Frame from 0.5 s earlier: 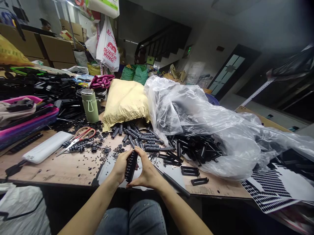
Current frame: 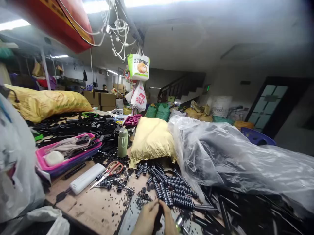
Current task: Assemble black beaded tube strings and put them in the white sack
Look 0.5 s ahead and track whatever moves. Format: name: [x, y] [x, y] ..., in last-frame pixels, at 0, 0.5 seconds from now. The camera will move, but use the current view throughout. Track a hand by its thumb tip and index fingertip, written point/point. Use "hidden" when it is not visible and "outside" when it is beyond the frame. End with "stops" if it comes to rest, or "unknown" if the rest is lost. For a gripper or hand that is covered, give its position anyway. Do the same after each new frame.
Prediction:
black beaded tube: [158, 219] [161, 233]
black plastic holder: [160, 217] [164, 230]
left hand: [160, 206]/[163, 208] [153, 231]/[162, 223]

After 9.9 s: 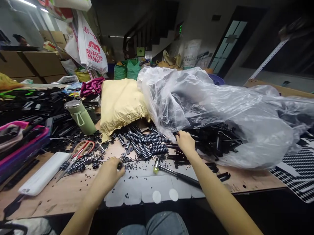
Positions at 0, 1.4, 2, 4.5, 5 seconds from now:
black beaded tube: [120, 166] [135, 186] [138, 196] hidden hidden
left hand: [124, 166]/[124, 166] [137, 170]/[142, 164] [142, 174]/[146, 174] unknown
right hand: [177, 135]/[177, 136] [144, 223]/[148, 169] [141, 215]/[143, 171] [163, 143]/[164, 142] [161, 142]/[161, 142]

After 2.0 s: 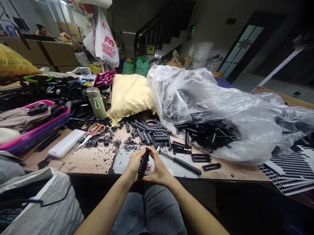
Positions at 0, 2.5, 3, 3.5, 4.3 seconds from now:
right hand: [143, 178]/[148, 147] [164, 133]/[165, 132] [163, 132]/[163, 132] [160, 129]/[159, 130] [172, 127]/[170, 128]

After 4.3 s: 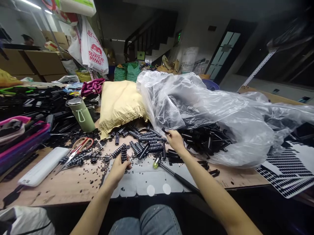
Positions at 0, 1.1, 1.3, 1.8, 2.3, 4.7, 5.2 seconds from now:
black beaded tube: [124, 155] [127, 174] [127, 163] [135, 170] [136, 180] hidden hidden
black plastic holder: [166, 132] [148, 185] [149, 186] [156, 186] [140, 180] hidden hidden
left hand: [132, 157]/[130, 156] [127, 179]/[128, 173] [131, 172]/[131, 169] [133, 154]/[135, 153] [137, 160]/[141, 164] unknown
right hand: [165, 134]/[164, 136] [144, 207]/[149, 166] [145, 208]/[151, 167] [152, 205]/[157, 168] [138, 205]/[141, 160] unknown

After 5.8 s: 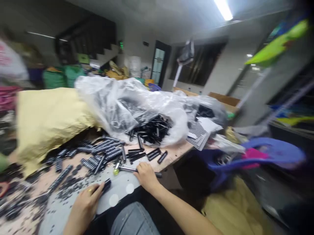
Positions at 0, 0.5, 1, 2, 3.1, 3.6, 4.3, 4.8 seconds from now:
small mallet with yellow-green head: [137, 171] [123, 182] [110, 186] [127, 170] stops
black beaded tube: [104, 188] [103, 188] [95, 191] hidden hidden hidden hidden hidden
black plastic holder: [106, 185] [105, 185] [97, 189] hidden hidden hidden hidden hidden
black beaded tube: hidden hidden hidden hidden [86, 179] [26, 232] [45, 205] [66, 199]
left hand: [95, 194]/[106, 185] [99, 194]/[105, 181] [104, 187]/[106, 177] [52, 188]/[58, 187] [83, 168]/[85, 165] [25, 205]/[38, 199] [55, 199]/[59, 185] [71, 196]/[72, 183]
right hand: [134, 172]/[137, 171] [127, 181]/[130, 189] [113, 191]/[118, 195] [138, 144]/[138, 143] [122, 178]/[121, 177] [70, 172]/[66, 176] [52, 189]/[52, 191] [70, 189]/[66, 188]

